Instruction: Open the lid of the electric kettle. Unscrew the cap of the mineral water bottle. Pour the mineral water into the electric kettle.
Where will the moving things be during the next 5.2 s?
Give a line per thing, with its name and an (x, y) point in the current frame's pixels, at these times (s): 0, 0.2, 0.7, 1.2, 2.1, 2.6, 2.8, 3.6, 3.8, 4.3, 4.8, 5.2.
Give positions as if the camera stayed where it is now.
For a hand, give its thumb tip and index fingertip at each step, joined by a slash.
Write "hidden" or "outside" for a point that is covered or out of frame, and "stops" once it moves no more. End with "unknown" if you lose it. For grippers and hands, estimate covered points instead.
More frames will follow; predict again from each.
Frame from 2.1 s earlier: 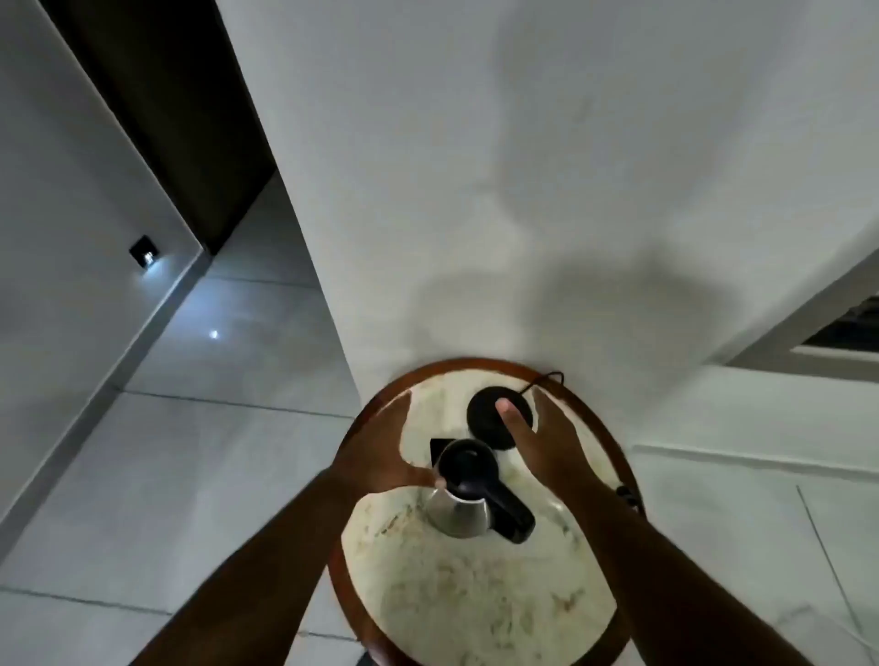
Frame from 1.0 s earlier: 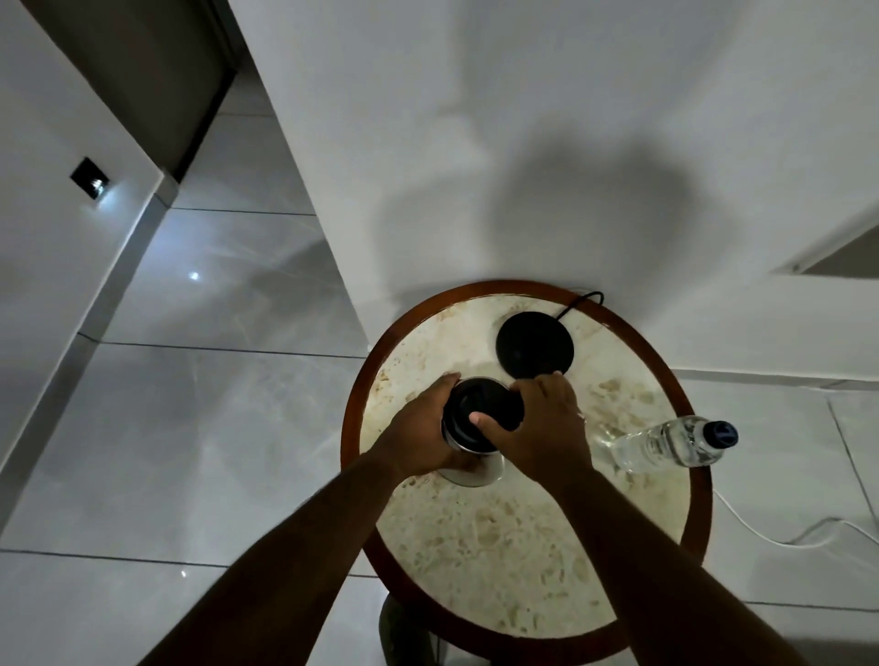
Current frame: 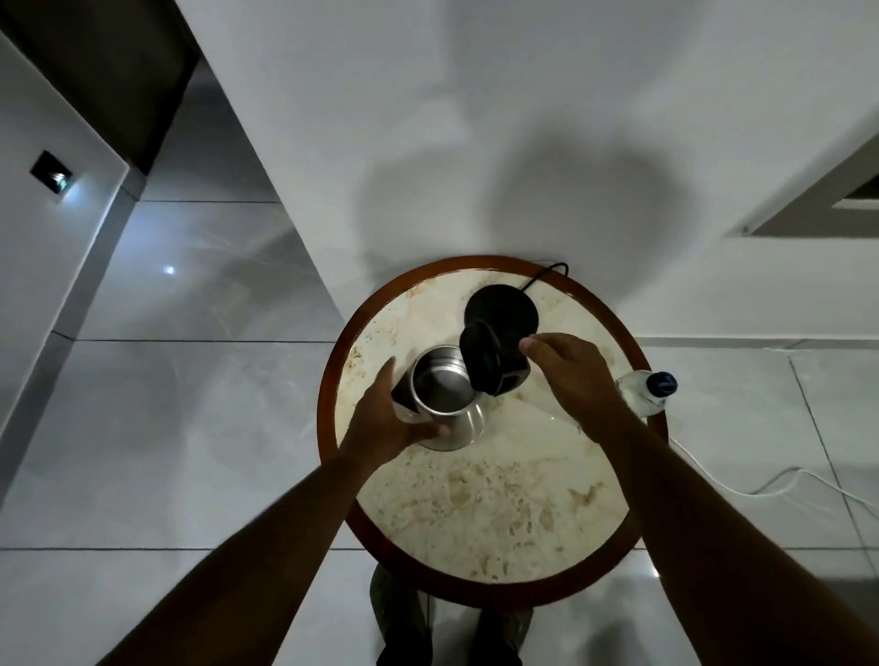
clear plastic water bottle: (635, 395) (635, 395) (635, 395) (642, 395) (601, 408) (617, 410) (614, 410) (589, 416) (556, 425) (492, 498) stops
dark blue bottle cap: (661, 384) (661, 384) (661, 384) (662, 388) (624, 403) (661, 426) (615, 443) (605, 443) stops
left hand: (452, 428)/(409, 356) (471, 462)/(415, 444) (608, 444)/(585, 380) (645, 424)/(633, 369) (607, 435)/(600, 398) (614, 441)/(617, 386) (613, 439)/(615, 386) (484, 467)/(444, 464) (442, 452)/(383, 414) (443, 420)/(421, 347) stops
right hand: (524, 336)/(514, 346) (601, 341)/(602, 339) (658, 387)/(670, 381) (651, 385)/(652, 369) (634, 421)/(633, 407) (661, 436)/(660, 430) (617, 449)/(612, 447) (557, 435)/(586, 402) (524, 454)/(550, 418) (467, 500)/(475, 462) (469, 475)/(469, 472) (466, 478)/(471, 462)

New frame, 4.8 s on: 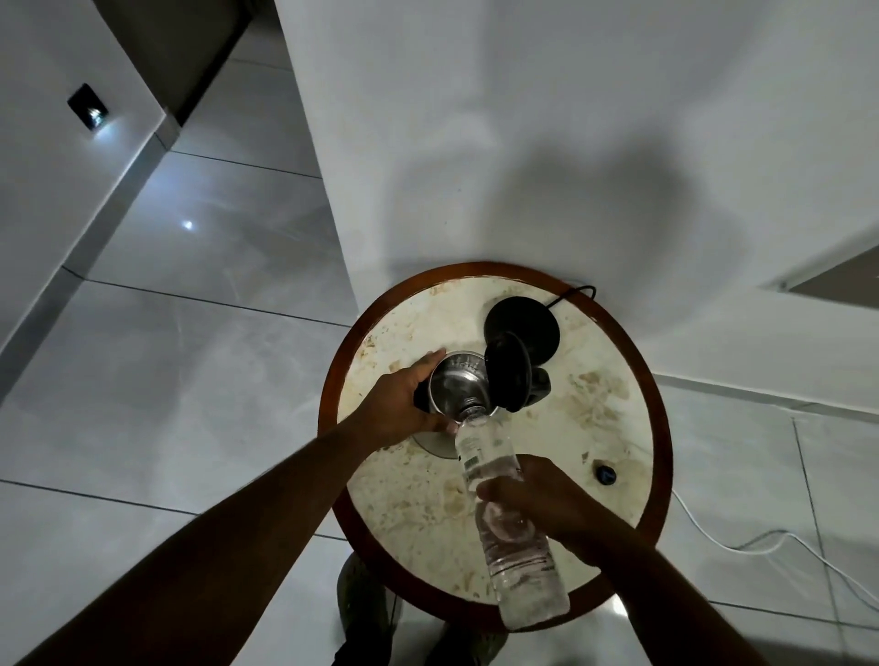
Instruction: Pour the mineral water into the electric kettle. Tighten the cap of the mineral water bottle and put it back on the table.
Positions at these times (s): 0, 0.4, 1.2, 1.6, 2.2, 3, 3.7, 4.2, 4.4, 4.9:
clear plastic water bottle: (508, 519) (506, 520) (478, 487) (482, 467) (562, 443) (585, 442) (582, 445) (588, 451) (592, 448) (630, 446)
dark blue bottle cap: (604, 475) (604, 475) (604, 475) (604, 475) (604, 475) (629, 432) (608, 443) (617, 451) (622, 446) (668, 445)
left hand: (457, 427)/(441, 349) (456, 429)/(441, 351) (434, 427)/(424, 364) (472, 472)/(451, 447) (588, 464)/(568, 411) (611, 471)/(600, 419) (612, 473)/(602, 419) (614, 482)/(606, 425) (618, 483)/(616, 425) (655, 480)/(649, 419)
right hand: (478, 490)/(477, 486) (475, 492)/(478, 475) (456, 518)/(477, 463) (459, 501)/(483, 454) (548, 481)/(576, 426) (627, 434)/(620, 407) (608, 455)/(596, 423) (620, 461)/(605, 433) (617, 462)/(631, 442) (660, 443)/(663, 422)

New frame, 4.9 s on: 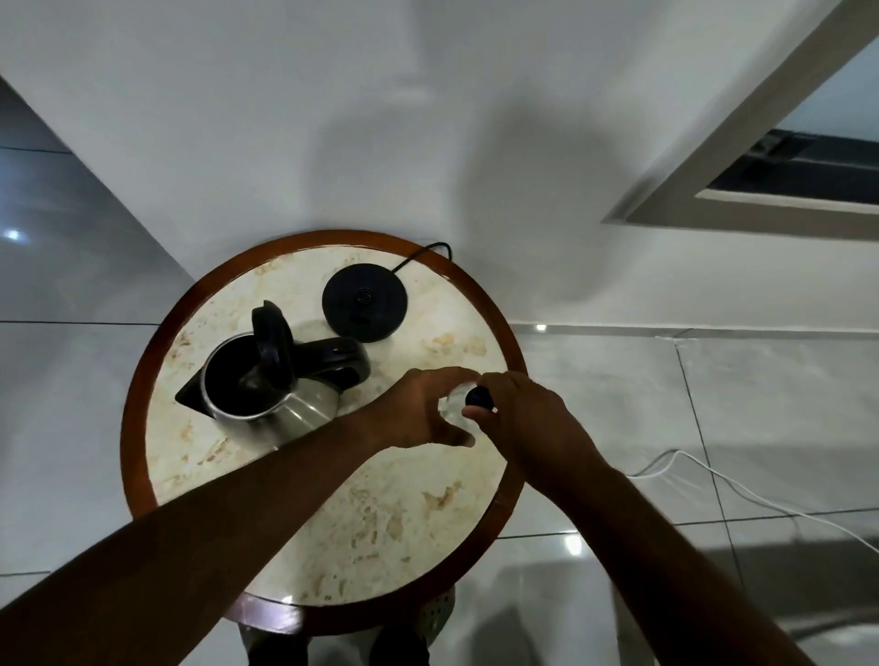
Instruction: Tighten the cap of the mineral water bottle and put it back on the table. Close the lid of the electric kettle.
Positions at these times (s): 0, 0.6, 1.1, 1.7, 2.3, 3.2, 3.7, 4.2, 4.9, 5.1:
steel electric kettle with black lid and handle: (269, 386) (269, 386) (269, 386) (264, 392) (282, 386) (370, 276) stops
left hand: (477, 439)/(476, 374) (454, 442)/(451, 363) (205, 364)/(161, 283) (241, 431)/(224, 352) (270, 429)/(247, 322) (371, 285)/(373, 214) (374, 265)/(351, 197) (376, 267)/(352, 195) (343, 280)/(329, 230) (352, 294)/(328, 232)
right hand: (463, 399)/(473, 376) (461, 392)/(484, 354) (299, 333)/(325, 324) (245, 373)/(305, 346) (317, 374)/(326, 355) (416, 264)/(417, 235) (416, 273)/(448, 225) (419, 279)/(447, 224) (403, 286)/(425, 231) (397, 290)/(425, 230)

